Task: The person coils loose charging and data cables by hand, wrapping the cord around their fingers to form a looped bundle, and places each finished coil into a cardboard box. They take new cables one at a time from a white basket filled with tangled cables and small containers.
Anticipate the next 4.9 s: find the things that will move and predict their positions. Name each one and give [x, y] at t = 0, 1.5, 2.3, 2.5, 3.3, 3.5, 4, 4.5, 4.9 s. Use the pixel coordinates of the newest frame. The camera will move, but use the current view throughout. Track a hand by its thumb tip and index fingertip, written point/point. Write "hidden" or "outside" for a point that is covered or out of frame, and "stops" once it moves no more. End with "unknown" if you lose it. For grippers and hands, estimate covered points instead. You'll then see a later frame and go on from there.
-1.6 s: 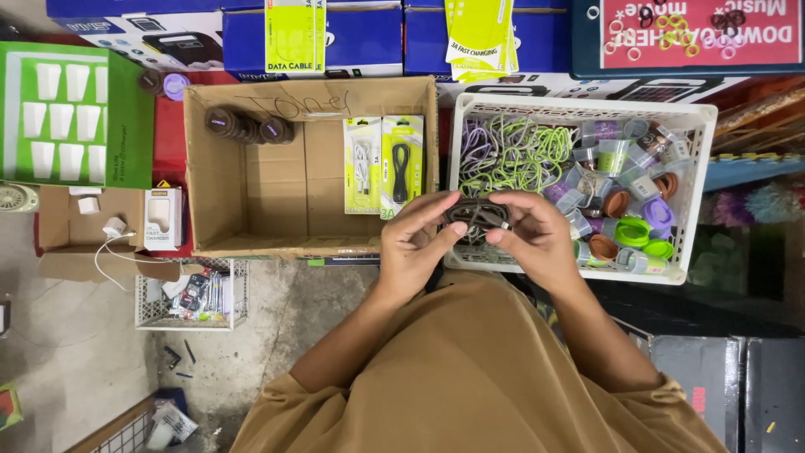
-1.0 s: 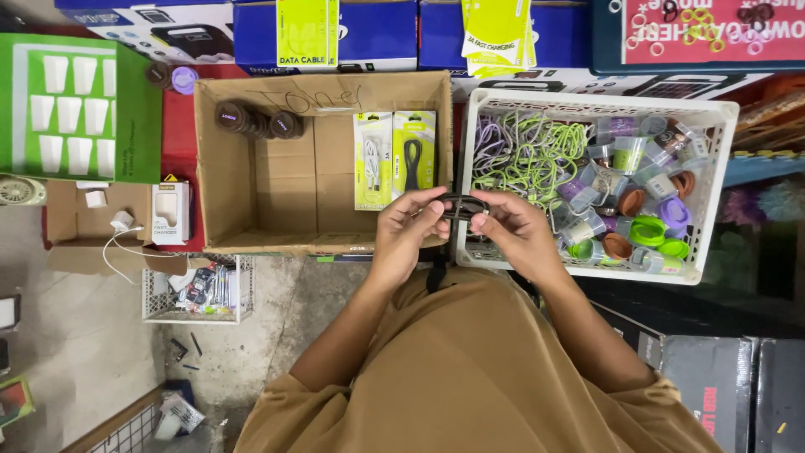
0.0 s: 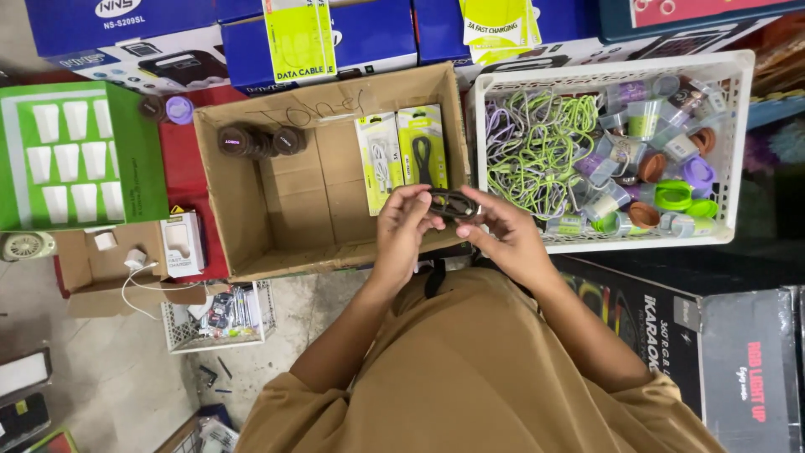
coiled black cable: [453, 205] [668, 161] [657, 169] [645, 174] [632, 176] [615, 184] [603, 192] [601, 197] [590, 200]
small clear plastic container: hidden hidden hidden hidden [576, 172] [579, 191] [602, 192] [601, 198] [591, 204]
left hand: [424, 197]/[428, 189] [567, 158]/[589, 146] [563, 161]/[570, 129] [576, 165]/[579, 121] [571, 190]/[582, 151] [572, 210]/[580, 172] [604, 212]/[601, 175] [618, 201]/[613, 180] [607, 205]/[611, 182]
right hand: [462, 232]/[464, 192] [695, 153]/[676, 143] [685, 160]/[669, 151] [667, 169]/[658, 154] [653, 181]/[653, 162] [631, 196]/[636, 173] [629, 200]/[623, 182] [604, 201]/[609, 188] [591, 202]/[590, 181]

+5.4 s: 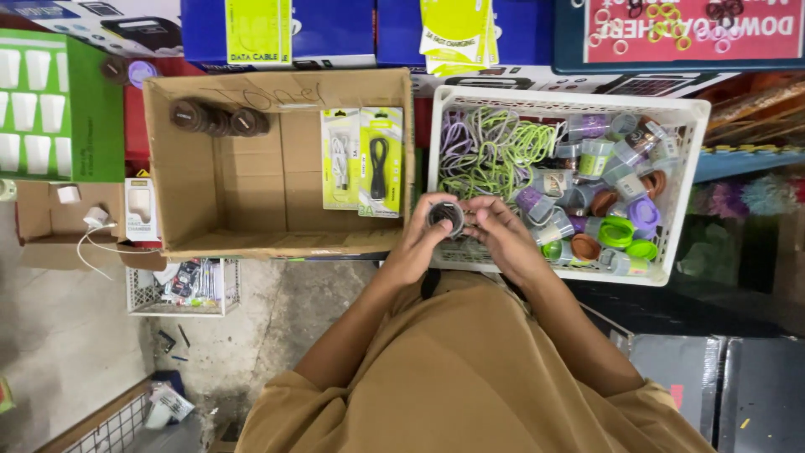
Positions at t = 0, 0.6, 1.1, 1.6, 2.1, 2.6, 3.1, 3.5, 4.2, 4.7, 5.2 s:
coiled black cable: [444, 218] [455, 217] [523, 219] [543, 220] [560, 223] hidden hidden hidden hidden hidden hidden
small clear plastic container: [444, 220] [454, 218] [523, 219] [542, 222] [558, 224] [561, 228] [551, 238] [548, 241] [533, 238] [436, 243] [331, 225]
dark brown round lid: hidden hidden hidden hidden [589, 226] [579, 227] [581, 238] [578, 242] [537, 230] [438, 237] [307, 205]
left hand: [448, 223]/[453, 203] [460, 239]/[467, 199] [525, 238]/[527, 203] [545, 241]/[541, 206] [556, 242]/[560, 206] [563, 250]/[572, 206] [573, 255]/[569, 209] [568, 252]/[568, 222] [528, 232]/[518, 208] [444, 235]/[439, 211] [267, 192]/[292, 160]
right hand: [483, 211]/[471, 205] [562, 226]/[555, 220] [577, 226]/[581, 206] [574, 218]/[579, 206] [587, 220]/[580, 210] [577, 225]/[572, 216] [571, 247]/[556, 216] [565, 247]/[555, 220] [520, 252]/[535, 210] [441, 260]/[449, 219] [335, 232]/[328, 178]

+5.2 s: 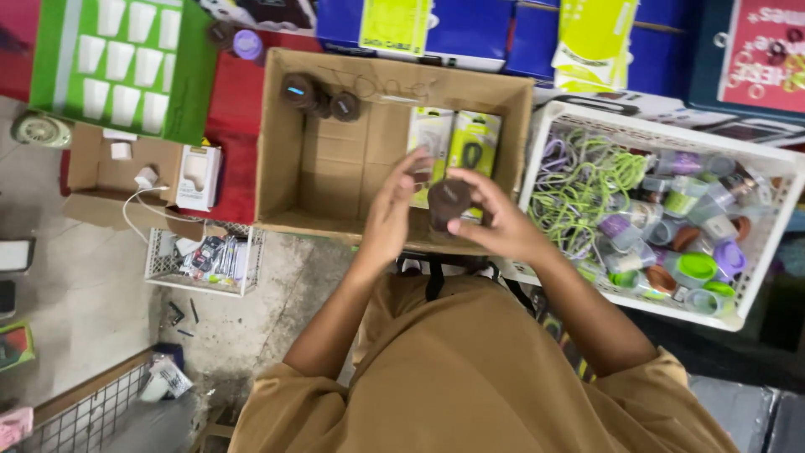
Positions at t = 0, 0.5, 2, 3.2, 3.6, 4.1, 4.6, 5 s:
small clear plastic container: [444, 220] [372, 108] [352, 110] hidden hidden hidden hidden hidden
dark brown round lid: [449, 198] [361, 95] [340, 95] [348, 92] stops
left hand: [406, 178]/[423, 150] [344, 188]/[338, 167] [349, 189]/[343, 170] [382, 183]/[380, 165] [478, 199]/[482, 178] [599, 238]/[591, 200] [568, 196]/[567, 173] [563, 185]/[550, 184]
right hand: [449, 228]/[448, 173] [368, 121]/[374, 78] [361, 121]/[373, 79] [410, 143]/[403, 133] [548, 195]/[536, 181] [606, 240]/[595, 230] [589, 260]/[579, 247] [601, 258]/[588, 244]

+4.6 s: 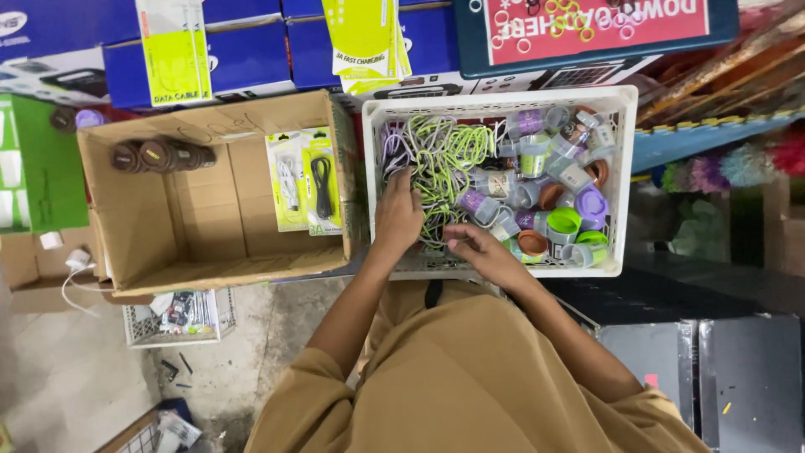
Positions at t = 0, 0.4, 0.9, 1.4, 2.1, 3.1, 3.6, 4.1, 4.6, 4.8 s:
loose dark charging cable: hidden [395, 173] [409, 185] [457, 221] [540, 224] [587, 197] [536, 232] [523, 238] [472, 228] [444, 221]
left hand: [415, 189]/[409, 166] [414, 178]/[406, 180] [422, 191]/[415, 185] [449, 234]/[448, 223] [470, 231]/[459, 190] [426, 207]/[411, 181] [467, 230]/[482, 222] [481, 252]/[495, 216] [464, 253]/[471, 238] [437, 229]/[445, 226]
right hand: [451, 246]/[446, 233] [460, 242]/[452, 229] [458, 239]/[448, 228] [458, 225]/[468, 178] [586, 217]/[573, 201] [631, 222]/[623, 205] [608, 230]/[599, 200] [616, 223]/[622, 206] [531, 197]/[517, 179] [492, 190]/[487, 173]

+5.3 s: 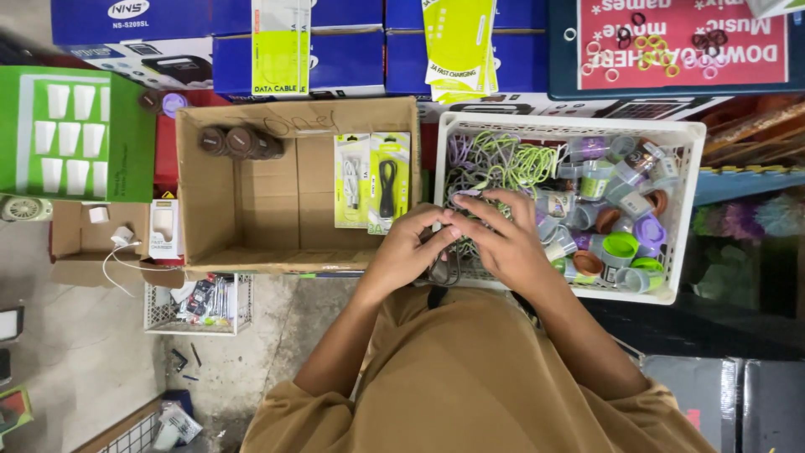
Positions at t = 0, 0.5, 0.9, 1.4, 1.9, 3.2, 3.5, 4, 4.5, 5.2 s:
loose dark charging cable: [447, 245] [402, 238] [395, 236] [352, 207] [341, 230] [371, 227] [363, 226] [342, 207] [367, 220] [369, 210]
left hand: [457, 231]/[458, 224] [410, 238]/[421, 231] [374, 238]/[380, 223] [293, 208]/[291, 197] [283, 218]/[279, 205] [334, 248]/[337, 239] [340, 240]/[337, 233] [326, 212]/[327, 204] [357, 240]/[354, 209] [340, 197]/[351, 198]
right hand: [470, 230]/[450, 215] [426, 229]/[423, 219] [431, 213]/[430, 211] [439, 196]/[425, 186] [379, 225]/[371, 231] [411, 153]/[397, 171] [374, 191]/[378, 212] [359, 199]/[372, 197] [385, 183]/[377, 191] [422, 172]/[412, 194]

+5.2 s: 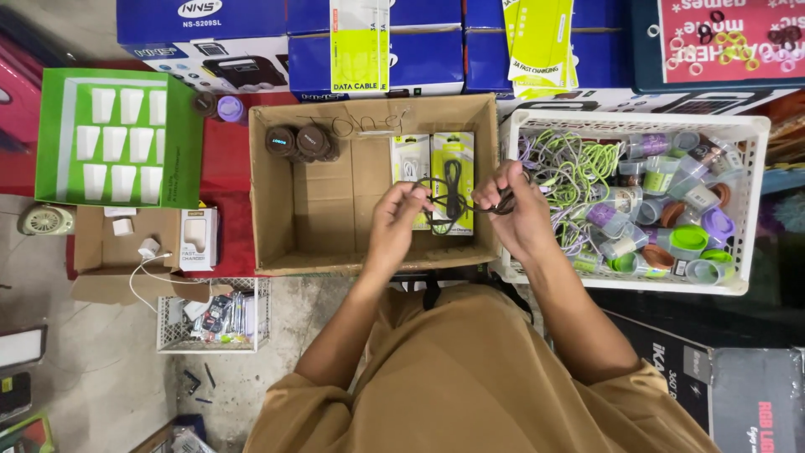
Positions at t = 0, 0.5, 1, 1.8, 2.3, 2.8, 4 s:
loose dark charging cable: [455, 204] [465, 202] [457, 200] [459, 197] [432, 193] [415, 210] [426, 209]
left hand: [421, 192]/[429, 194] [441, 203]/[446, 180] [436, 217]/[447, 176] [397, 189]/[405, 207] [334, 188]/[344, 172] [395, 195]/[355, 151] [426, 217]/[402, 157]
right hand: [521, 164]/[505, 186] [521, 170]/[500, 189] [488, 195]/[481, 192] [537, 176]/[526, 184] [576, 162]/[560, 175] [479, 257]/[478, 253] [454, 219]/[458, 211]

